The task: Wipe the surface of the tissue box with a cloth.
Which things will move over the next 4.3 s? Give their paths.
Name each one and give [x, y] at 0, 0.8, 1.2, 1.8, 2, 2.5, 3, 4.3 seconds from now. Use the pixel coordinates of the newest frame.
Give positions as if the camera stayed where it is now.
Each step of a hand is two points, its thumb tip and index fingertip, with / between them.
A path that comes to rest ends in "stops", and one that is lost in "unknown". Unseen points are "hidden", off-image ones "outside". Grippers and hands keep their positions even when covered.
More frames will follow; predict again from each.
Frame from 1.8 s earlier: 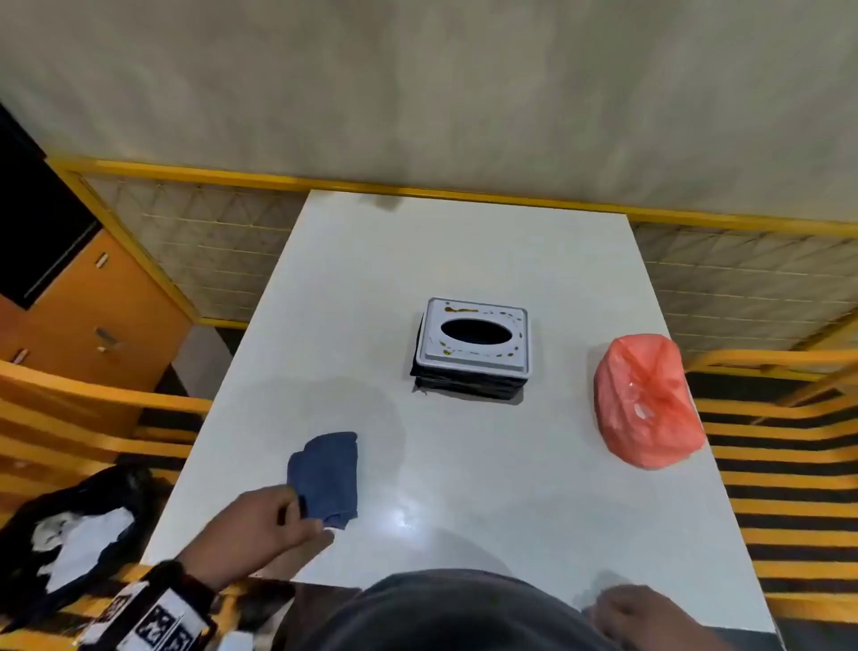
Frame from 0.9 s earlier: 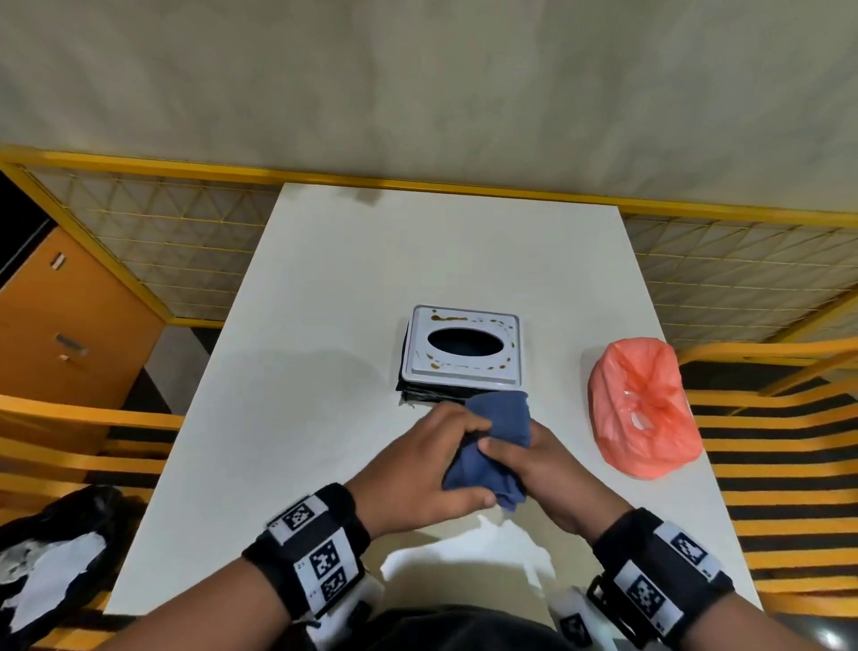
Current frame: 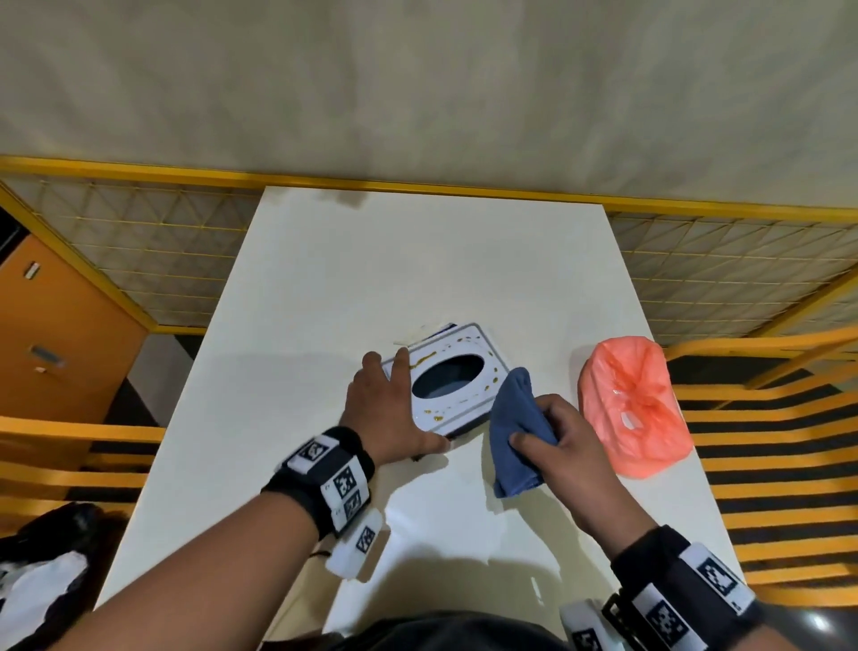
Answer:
blue cloth: [517, 432] [452, 409] [497, 367] [481, 389] [496, 372] [463, 397] [497, 418] [444, 438]
black tissue box with white lid: [449, 383] [455, 389] [451, 391] [452, 392] [452, 391] [452, 392] [446, 404] [434, 391]
left hand: [450, 445]/[401, 351] [460, 456]/[401, 365] [458, 458]/[402, 363] [458, 456]/[395, 362] [458, 455]/[396, 361] [457, 458]/[399, 365] [409, 454]/[407, 347] [453, 453]/[429, 385]
right hand: [519, 436]/[522, 426] [481, 441]/[459, 420] [522, 396]/[502, 372] [508, 419]/[490, 394] [521, 399]/[503, 374] [491, 427]/[474, 408] [520, 441]/[502, 426] [475, 462]/[454, 443]

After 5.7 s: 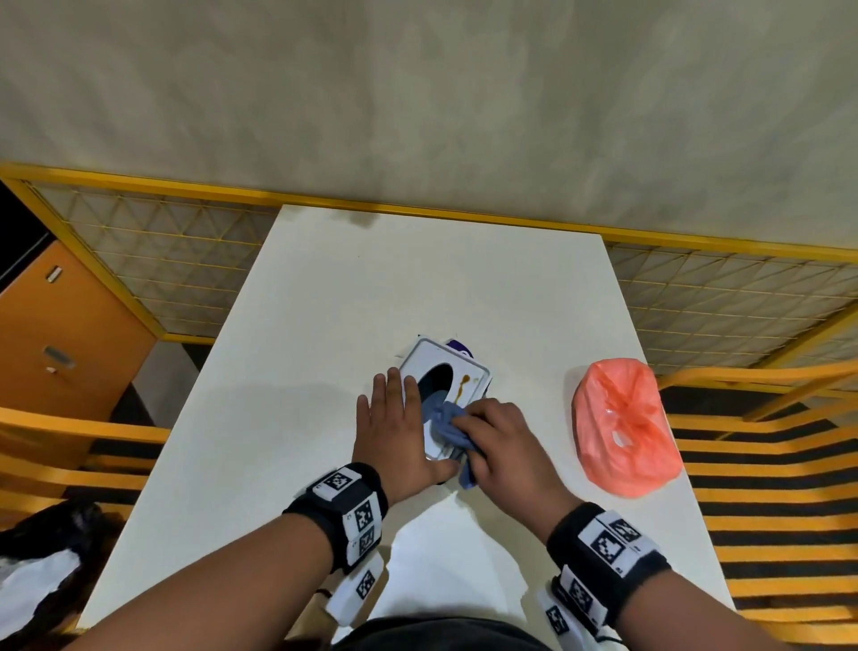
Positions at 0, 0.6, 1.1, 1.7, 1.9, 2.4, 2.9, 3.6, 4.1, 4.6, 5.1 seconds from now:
blue cloth: [452, 430] [485, 374] [445, 401] [488, 385] [500, 386] [459, 384] [534, 409] [537, 440] [432, 396] [439, 377] [415, 374]
black tissue box with white lid: [440, 395] [439, 400] [441, 400] [439, 403] [440, 412] [435, 429] [436, 431] [450, 409] [445, 397] stops
left hand: [458, 460]/[407, 375] [452, 464]/[412, 376] [451, 461]/[412, 377] [440, 472]/[424, 394] [424, 475]/[420, 410] [407, 486]/[415, 431] [394, 507]/[399, 426] [407, 455]/[405, 417] [454, 447]/[396, 379] [457, 453]/[409, 379] [438, 451]/[421, 385]
right hand: [477, 450]/[453, 430] [501, 378]/[489, 370] [470, 420]/[454, 409] [501, 381]/[492, 381] [512, 382]/[498, 379] [482, 403]/[471, 394] [549, 400]/[549, 412] [547, 427]/[541, 434] [462, 420]/[436, 388] [469, 396]/[444, 375] [445, 403]/[415, 371]

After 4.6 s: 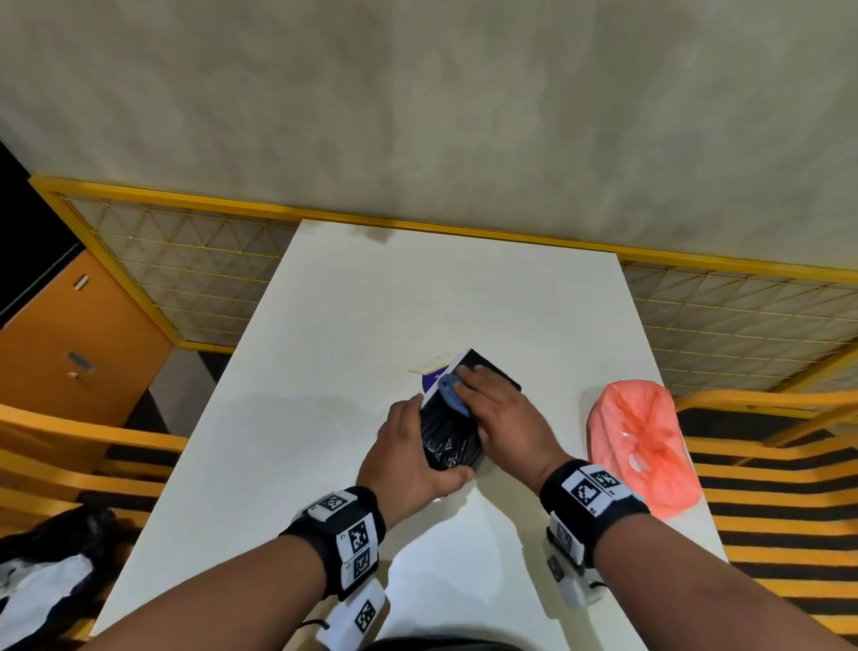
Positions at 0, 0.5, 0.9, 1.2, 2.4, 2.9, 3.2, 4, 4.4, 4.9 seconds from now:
blue cloth: [453, 395] [431, 392] [451, 401] [486, 371] [507, 371] [570, 433] [588, 440] [414, 409] [488, 374] [443, 378]
black tissue box with white lid: [463, 413] [464, 417] [462, 420] [454, 420] [460, 419] [486, 403] [512, 399] [481, 418] [463, 420] [464, 424]
left hand: [471, 472]/[423, 396] [452, 470]/[435, 403] [453, 472]/[424, 395] [457, 473]/[419, 390] [457, 477]/[419, 393] [532, 433]/[480, 345] [526, 430]/[494, 326] [459, 435]/[451, 402] [483, 467]/[432, 381] [471, 452]/[444, 400]
right hand: [483, 415]/[458, 393] [461, 422]/[431, 388] [478, 430]/[455, 402] [508, 406]/[487, 368] [516, 395]/[503, 377] [583, 429]/[568, 438] [604, 438]/[586, 433] [436, 442]/[425, 411] [511, 410]/[491, 373] [475, 413]/[456, 370]

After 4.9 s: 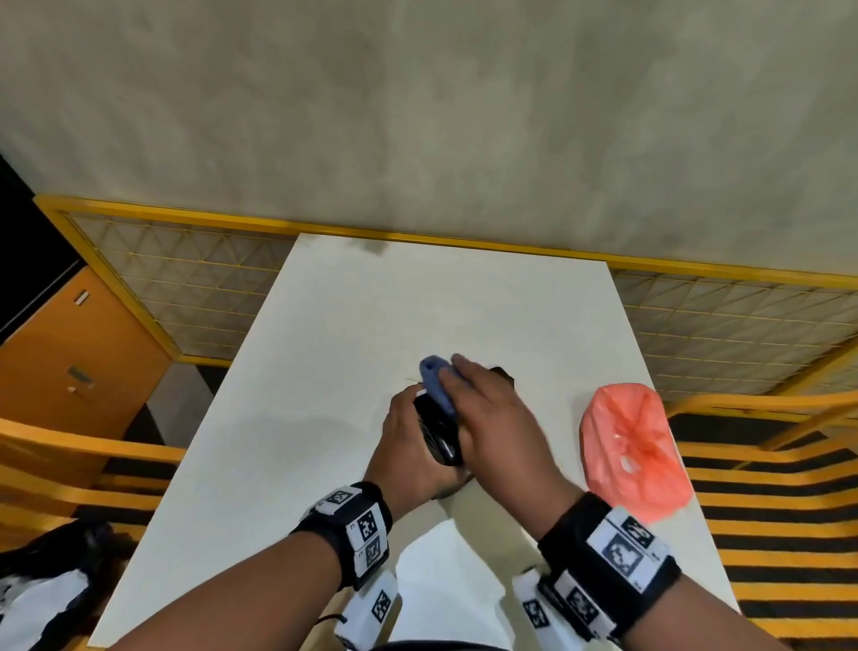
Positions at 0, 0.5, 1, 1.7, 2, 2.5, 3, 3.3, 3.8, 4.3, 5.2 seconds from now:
blue cloth: [436, 381] [479, 381] [515, 389] [554, 502] [580, 476] [430, 415] [471, 416] [539, 401] [440, 438] [535, 399] [531, 409]
black tissue box with white lid: [457, 427] [458, 425] [465, 425] [482, 420] [500, 419] [479, 440] [470, 450] [478, 448] [483, 445] [478, 449] [476, 450]
left hand: [464, 455]/[437, 404] [483, 468]/[430, 387] [479, 469]/[429, 385] [538, 451]/[496, 354] [516, 438]/[481, 337] [459, 493]/[436, 421] [461, 506]/[424, 423] [462, 504]/[425, 421] [457, 496]/[446, 441] [463, 506]/[429, 420] [465, 512]/[429, 422]
right hand: [466, 414]/[448, 374] [505, 414]/[480, 378] [532, 393]/[507, 378] [574, 495]/[556, 496] [592, 469]/[579, 467] [465, 448]/[437, 407] [498, 449]/[473, 411] [558, 428]/[539, 400] [459, 463]/[441, 440] [558, 434]/[537, 394] [551, 428]/[529, 396]

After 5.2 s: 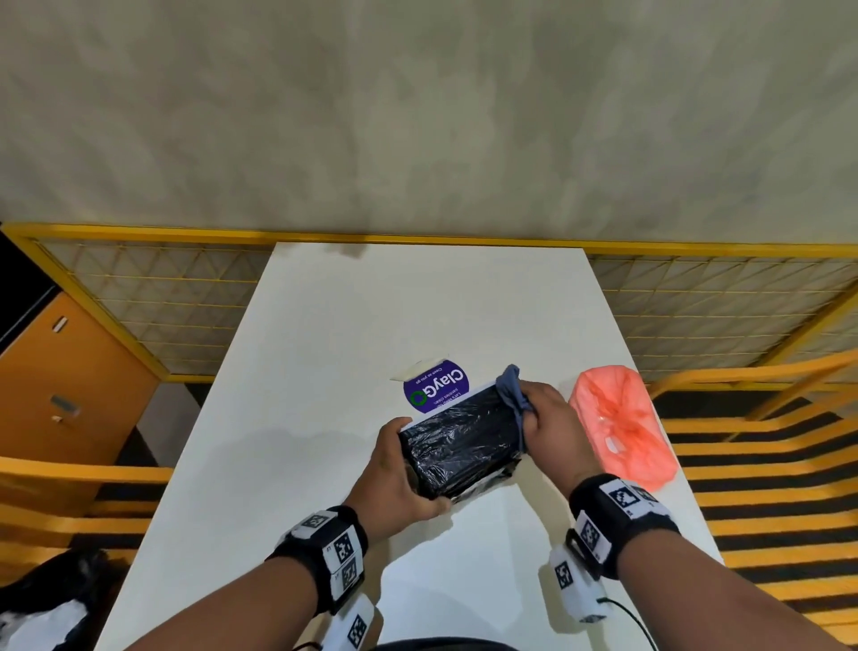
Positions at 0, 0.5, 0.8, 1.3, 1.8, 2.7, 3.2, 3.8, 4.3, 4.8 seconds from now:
blue cloth: [513, 399] [559, 448] [572, 435] [386, 419] [454, 381] [455, 389] [495, 391] [552, 434] [516, 454] [504, 442]
black tissue box with white lid: [461, 444] [488, 435] [478, 433] [459, 427] [440, 434] [440, 435] [447, 428] [444, 479] [449, 497] [448, 489]
left hand: [454, 506]/[413, 420] [537, 458]/[484, 368] [522, 448]/[477, 357] [435, 447]/[432, 416] [447, 481]/[404, 396] [445, 482]/[403, 399] [445, 483]/[401, 397] [427, 422]/[405, 398] [440, 416]/[432, 436] [429, 526]/[399, 448]
right hand: [534, 416]/[511, 386] [579, 449]/[559, 432] [587, 428]/[572, 418] [404, 447]/[385, 419] [484, 420]/[455, 382] [482, 424]/[453, 386] [510, 396]/[485, 379] [571, 431]/[545, 413] [514, 451]/[503, 417] [504, 455]/[497, 423]

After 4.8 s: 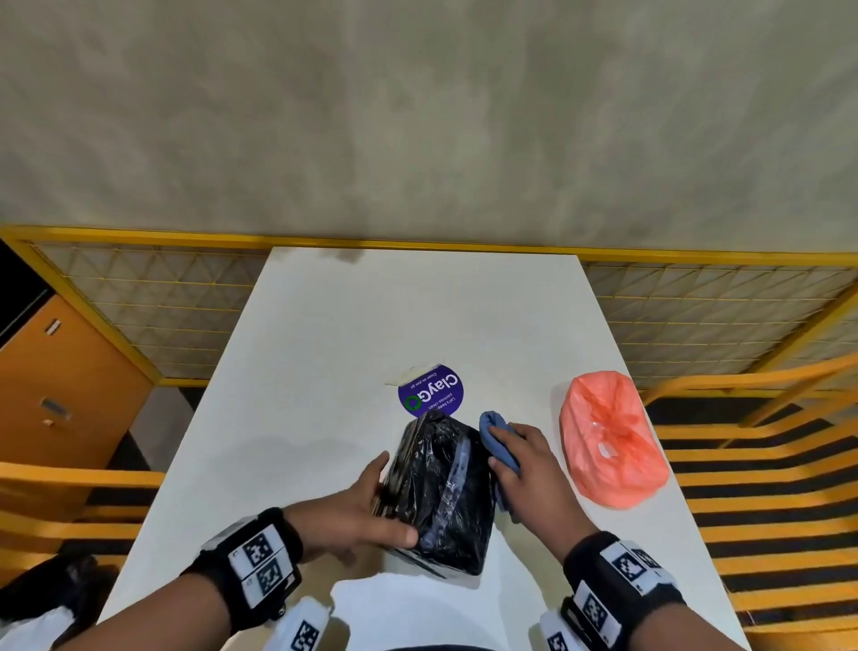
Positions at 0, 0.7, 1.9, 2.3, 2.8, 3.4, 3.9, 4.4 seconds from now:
blue cloth: [497, 447] [445, 448] [410, 415] [393, 441] [407, 413] [429, 527] [468, 436] [517, 455]
black tissue box with white lid: [441, 494] [434, 475] [429, 488] [428, 490] [432, 484] [438, 470] [432, 478] [435, 476]
left hand: [421, 531]/[393, 452] [415, 509]/[420, 453] [406, 512]/[415, 458] [407, 507]/[415, 474] [412, 508]/[421, 461] stops
right hand: [497, 460]/[491, 428] [465, 468]/[446, 448] [442, 444]/[415, 421] [433, 459]/[393, 441] [433, 434]/[411, 417] [436, 555]/[418, 552] [494, 462]/[467, 433] [534, 451]/[523, 446]

